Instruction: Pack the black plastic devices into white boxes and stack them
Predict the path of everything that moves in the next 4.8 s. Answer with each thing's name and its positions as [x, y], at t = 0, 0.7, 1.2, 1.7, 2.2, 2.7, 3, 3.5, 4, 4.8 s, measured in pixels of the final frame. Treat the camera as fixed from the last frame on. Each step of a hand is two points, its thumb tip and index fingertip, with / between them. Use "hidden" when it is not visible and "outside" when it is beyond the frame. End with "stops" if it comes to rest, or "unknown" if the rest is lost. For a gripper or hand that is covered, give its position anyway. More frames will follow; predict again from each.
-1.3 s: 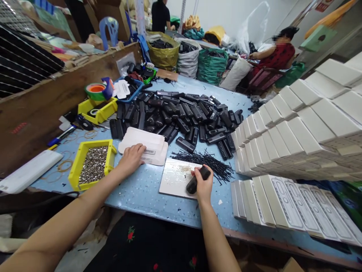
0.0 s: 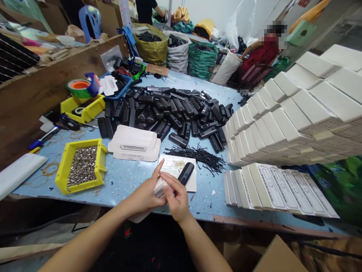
black plastic device: [186, 174] [172, 179] [144, 176] [155, 174] hidden hidden hidden hidden hidden hidden
white cardboard box: [154, 195] [149, 179] [143, 179] [152, 178] [155, 180] [192, 185] [301, 184] [295, 190] stops
black plastic device: [178, 140] [178, 140] [178, 140] [178, 140] [178, 140] [178, 140] [178, 140] [179, 134] [191, 175] [191, 176]
left hand: [168, 198]/[162, 162] [142, 172]/[149, 171] [148, 184]/[141, 168] [157, 185]/[152, 163] [162, 185]/[153, 158] unknown
right hand: [166, 186]/[159, 175] [168, 188]/[180, 173] [167, 148]/[166, 148] [164, 171]/[165, 168] [156, 178]/[151, 172] [169, 203]/[180, 174] [296, 183]/[307, 177] [180, 139]/[181, 134] [202, 168]/[199, 165] [196, 169]/[193, 169]

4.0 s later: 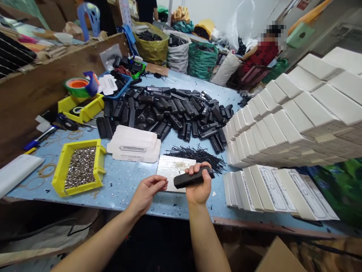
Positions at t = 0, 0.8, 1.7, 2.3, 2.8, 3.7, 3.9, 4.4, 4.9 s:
black plastic device: [192, 178] [193, 179] [189, 178] [189, 178] [189, 178] [189, 178] [189, 178] [189, 178] [186, 185]
white cardboard box: [134, 143] [134, 143] [149, 191] [154, 199] [153, 200] [145, 207] [142, 212] [138, 215] [142, 178]
left hand: [166, 182]/[164, 180] [163, 181]/[163, 174] [156, 191]/[160, 191] [165, 204]/[161, 168] [167, 203]/[165, 165] [166, 202]/[165, 178] [166, 201]/[167, 181] [161, 202]/[163, 181] [133, 167]/[138, 163]
right hand: [204, 170]/[200, 167] [197, 172]/[194, 172] [156, 185]/[159, 169] [164, 193]/[156, 178] [165, 187]/[159, 179] [164, 184]/[157, 175] [158, 196]/[155, 178] [157, 200]/[154, 179] [186, 185]/[194, 171]

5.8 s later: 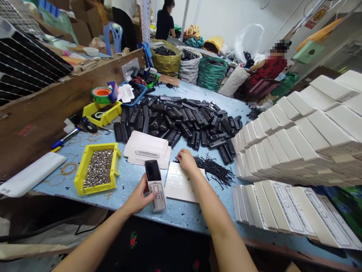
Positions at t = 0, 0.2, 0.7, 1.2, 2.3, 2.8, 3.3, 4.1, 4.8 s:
black plastic device: [153, 171] [158, 177] [165, 185] hidden hidden hidden hidden hidden hidden
white cardboard box: [157, 193] [159, 198] [164, 188] [169, 188] hidden hidden hidden hidden hidden
black plastic device: hidden hidden hidden hidden [208, 138] [216, 172] [194, 180] [200, 185] [198, 181]
left hand: [161, 189]/[157, 176] [166, 191]/[156, 172] [170, 195]/[163, 169] [176, 195]/[170, 168] [106, 164]/[107, 169] [105, 163]/[104, 167] [171, 187]/[169, 186] [181, 189]/[172, 184] [144, 163]/[148, 152]
right hand: [177, 155]/[178, 156] [183, 155]/[184, 152] [172, 186]/[173, 184] [170, 189]/[164, 180] [199, 155]/[201, 145] [213, 174]/[210, 165] [198, 170]/[195, 173] [211, 178]/[210, 173] [199, 169]/[202, 167]

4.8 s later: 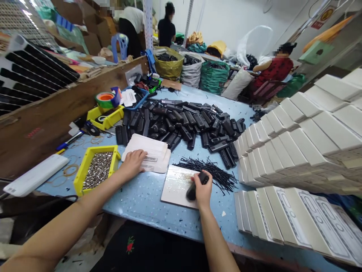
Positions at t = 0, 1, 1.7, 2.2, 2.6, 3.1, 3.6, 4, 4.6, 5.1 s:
black plastic device: [197, 186] [196, 182] [196, 182] [185, 193] [187, 191] [150, 188] [164, 187] hidden hidden hidden
white cardboard box: [147, 152] [159, 208] [157, 214] [155, 189] [157, 195] [150, 188] [161, 190] [164, 193] [164, 197] [299, 207]
left hand: [142, 166]/[146, 155] [168, 209]/[170, 206] [173, 205]/[169, 169] [150, 179]/[156, 176] [150, 192]/[155, 189] [156, 196]/[148, 176] [163, 201]/[161, 175] [165, 204]/[163, 177] [170, 207]/[164, 174] unknown
right hand: [197, 173]/[201, 171] [181, 191]/[175, 184] [177, 203]/[170, 187] [189, 198]/[201, 185] [187, 203]/[199, 184] [180, 156]/[179, 155] [171, 185]/[171, 182] [167, 192]/[162, 181] [154, 216]/[157, 196] [289, 212]/[302, 193]

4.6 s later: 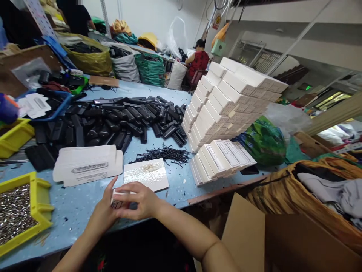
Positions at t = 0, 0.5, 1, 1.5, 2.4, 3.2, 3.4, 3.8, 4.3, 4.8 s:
white cardboard box: [120, 198] [214, 152] [216, 155] stops
black plastic device: hidden hidden [169, 129] [146, 165] [149, 170] [141, 170] [141, 170] [141, 170] [141, 170] [128, 177]
white cardboard box: [88, 163] [88, 163] [88, 163] [88, 163] [88, 163] [112, 192] [118, 199] [125, 200] [108, 216] [118, 193]
right hand: [114, 221]/[113, 202] [212, 158]/[217, 143] [171, 140]/[167, 131] [153, 160]/[154, 157] [153, 167]/[154, 168] [127, 185]/[125, 170] [123, 200]/[127, 195] [129, 192]/[123, 185] [139, 194]/[127, 185] [130, 187]/[142, 173]

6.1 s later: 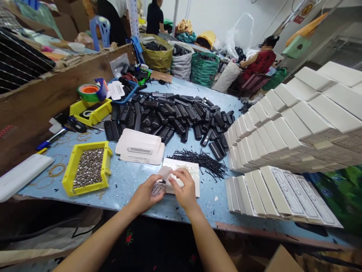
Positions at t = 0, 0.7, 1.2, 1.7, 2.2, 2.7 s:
white cardboard box: [160, 184] [171, 193] [353, 211] hidden hidden hidden
black plastic device: [206, 137] [206, 137] [206, 137] [207, 135] [189, 176] [188, 177]
left hand: [162, 191]/[162, 175] [164, 177]/[157, 162] [101, 161]/[99, 158] [100, 163]/[96, 165] [169, 178]/[167, 175] [172, 183]/[164, 178]
right hand: [168, 177]/[167, 173] [170, 211]/[184, 179] [334, 183]/[336, 180] [202, 136]/[207, 137] [192, 169]/[193, 165] [198, 167]/[197, 168]

